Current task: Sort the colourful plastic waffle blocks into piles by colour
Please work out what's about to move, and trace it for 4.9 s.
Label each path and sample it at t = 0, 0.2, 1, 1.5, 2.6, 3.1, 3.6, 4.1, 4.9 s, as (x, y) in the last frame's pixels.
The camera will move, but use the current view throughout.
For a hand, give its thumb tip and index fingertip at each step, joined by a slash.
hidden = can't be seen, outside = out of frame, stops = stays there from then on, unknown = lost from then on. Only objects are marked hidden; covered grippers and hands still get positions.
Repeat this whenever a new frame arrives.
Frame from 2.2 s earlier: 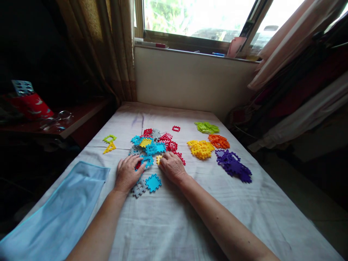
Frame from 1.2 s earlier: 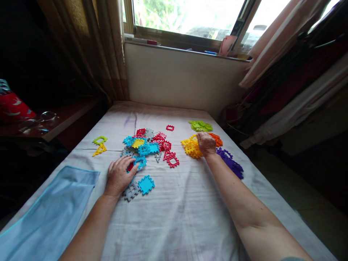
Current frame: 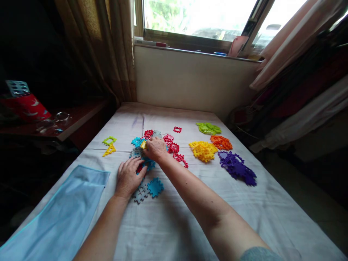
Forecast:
yellow solid square waffle block: (144, 144) (149, 144) (213, 146) hidden hidden hidden hidden hidden hidden
bunch of yellow waffle blocks: (203, 151) (203, 151) (203, 151) (199, 145) (183, 123) (182, 122) (185, 126) stops
red square-frame waffle block: (177, 130) (177, 130) (177, 130) (177, 130) (177, 130) (177, 130) (172, 125) hidden hidden
left hand: (144, 166)/(144, 161) (145, 166)/(144, 161) (145, 166)/(144, 162) (145, 166)/(143, 161) (144, 169)/(142, 162) (144, 169)/(143, 162) (144, 169)/(143, 163) (144, 166)/(144, 160) (145, 164)/(140, 153)
right hand: (144, 149)/(147, 145) (147, 144)/(148, 146) (207, 143)/(211, 140) (193, 148)/(202, 141) (180, 126)/(188, 122) (179, 125)/(187, 120) (172, 129)/(172, 129) (165, 131)/(164, 133) (168, 160)/(165, 158)

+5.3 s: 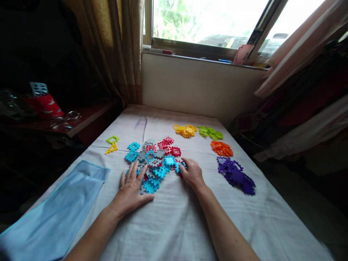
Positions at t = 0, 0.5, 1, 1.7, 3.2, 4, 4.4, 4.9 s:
blue four-pane waffle block: (181, 167) (173, 171) (176, 164) (178, 164) (189, 151) hidden hidden hidden
blue solid square waffle block: (169, 162) (169, 162) (169, 162) (169, 162) (187, 147) (196, 150) (196, 150) hidden
blue four-pane waffle block: (161, 171) (161, 171) (161, 171) (161, 171) (161, 171) (161, 171) (157, 161) (198, 149)
left hand: (149, 191)/(146, 165) (125, 148)/(127, 147) (130, 150)/(130, 148) (135, 151)/(134, 148) (131, 149)/(132, 149) (132, 149)/(133, 149) (135, 150)/(137, 150) (135, 151)/(136, 151)
right hand: (180, 165)/(179, 159) (174, 171)/(173, 162) (177, 166)/(175, 159) (178, 166)/(176, 158) (184, 153)/(187, 150) (167, 159)/(168, 154) (158, 166)/(158, 163) (203, 146)/(202, 148)

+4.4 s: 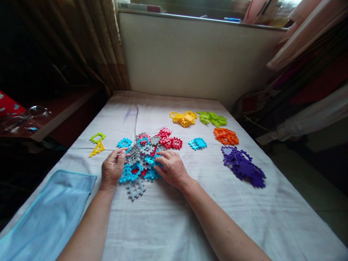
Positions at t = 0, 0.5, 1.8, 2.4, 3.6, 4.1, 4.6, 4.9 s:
blue four-pane waffle block: (153, 160) (200, 141) (202, 143) hidden hidden hidden hidden hidden
blue slotted waffle block: (133, 171) (133, 171) (145, 173) (203, 142) (201, 142) hidden hidden hidden
blue arch-frame waffle block: (153, 173) (153, 173) (153, 173) (153, 173) (193, 151) (204, 152) stops
left hand: (124, 151)/(127, 149) (125, 152)/(127, 150) (136, 150)/(139, 147) (139, 156)/(137, 149) (137, 156)/(137, 149) (137, 155)/(137, 149) (130, 152)/(132, 148) (126, 151)/(128, 147)
right hand: (154, 166)/(154, 162) (206, 138)/(204, 139) (152, 173)/(151, 177) (210, 144)/(208, 146) (197, 150)/(195, 156) (211, 147)/(210, 151) (154, 183)/(154, 176) (158, 178)/(157, 178)

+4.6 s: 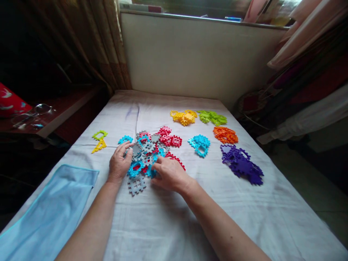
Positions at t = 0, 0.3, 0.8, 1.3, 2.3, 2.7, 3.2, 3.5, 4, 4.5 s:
blue solid square waffle block: (152, 170) (152, 168) (194, 143) hidden hidden hidden hidden hidden hidden hidden
blue arch-frame waffle block: (136, 168) (136, 168) (136, 168) (136, 168) (190, 144) (204, 152) stops
blue solid square waffle block: hidden hidden hidden hidden (135, 175) (135, 175) (135, 175) (137, 173) (146, 175) (156, 179)
left hand: (131, 149)/(133, 145) (127, 148)/(128, 144) (128, 148)/(129, 144) (129, 149)/(130, 144) (133, 150)/(132, 144) (132, 150)/(131, 145) (130, 149)/(130, 145) (121, 147)/(121, 145) (123, 148)/(123, 143) (124, 148)/(122, 141)
right hand: (153, 178)/(154, 172) (157, 173)/(156, 174) (198, 141)/(196, 144) (190, 142)/(188, 144) (191, 143)/(189, 141) (209, 148)/(207, 150) (153, 167)/(151, 167) (138, 187)/(142, 178) (145, 186)/(146, 183) (155, 173)/(150, 174)

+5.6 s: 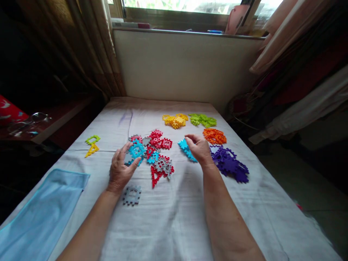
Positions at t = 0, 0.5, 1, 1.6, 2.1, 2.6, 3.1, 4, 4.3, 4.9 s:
blue four-pane waffle block: (136, 150) (163, 154) (196, 150) (194, 149) hidden hidden hidden hidden hidden hidden
blue square-frame waffle block: hidden hidden hidden (119, 154) (114, 151) (117, 155) (118, 153) (184, 140) (194, 145) hidden
left hand: (138, 158)/(130, 143) (154, 166)/(151, 150) (136, 160)/(138, 153) (122, 157)/(119, 150) (114, 153)/(112, 146) (114, 152)/(114, 150) (116, 149)/(115, 148) (133, 152)/(134, 149) (126, 154)/(126, 148) (125, 151)/(127, 148)
right hand: (185, 139)/(182, 138) (169, 151)/(166, 147) (201, 147)/(198, 145) (201, 144)/(201, 142) (196, 141)/(195, 139) (191, 142)/(190, 140) (188, 142)/(187, 141) (187, 142)/(186, 145) (198, 144)/(197, 146) (199, 141)/(197, 142)

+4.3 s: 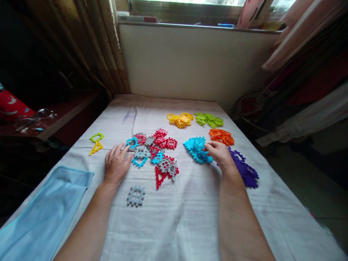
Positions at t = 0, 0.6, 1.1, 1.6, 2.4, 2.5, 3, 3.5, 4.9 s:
blue arch-frame waffle block: (132, 144) (132, 143) (163, 148) (196, 141) (197, 146) hidden hidden hidden hidden
blue arch-frame waffle block: (140, 160) (140, 160) (140, 160) (140, 160) (140, 160) (140, 160) (140, 160) (141, 158) (160, 153)
grey square waffle block: (141, 152) (141, 152) hidden hidden (141, 152) (140, 152) (129, 145) stops
left hand: (130, 153)/(130, 147) (129, 149)/(130, 147) (159, 156)/(161, 152) (147, 153)/(147, 146) (138, 156)/(138, 150) (136, 155)/(136, 149) (125, 147)/(122, 141) (138, 163)/(138, 163) (158, 162)/(160, 159)
right hand: (204, 145)/(203, 148) (206, 142)/(203, 143) (170, 149)/(170, 150) (198, 139)/(197, 141) (205, 144)/(203, 144) (205, 143)/(204, 143) (204, 142)/(202, 143) (204, 141)/(201, 142) (164, 157)/(162, 150)

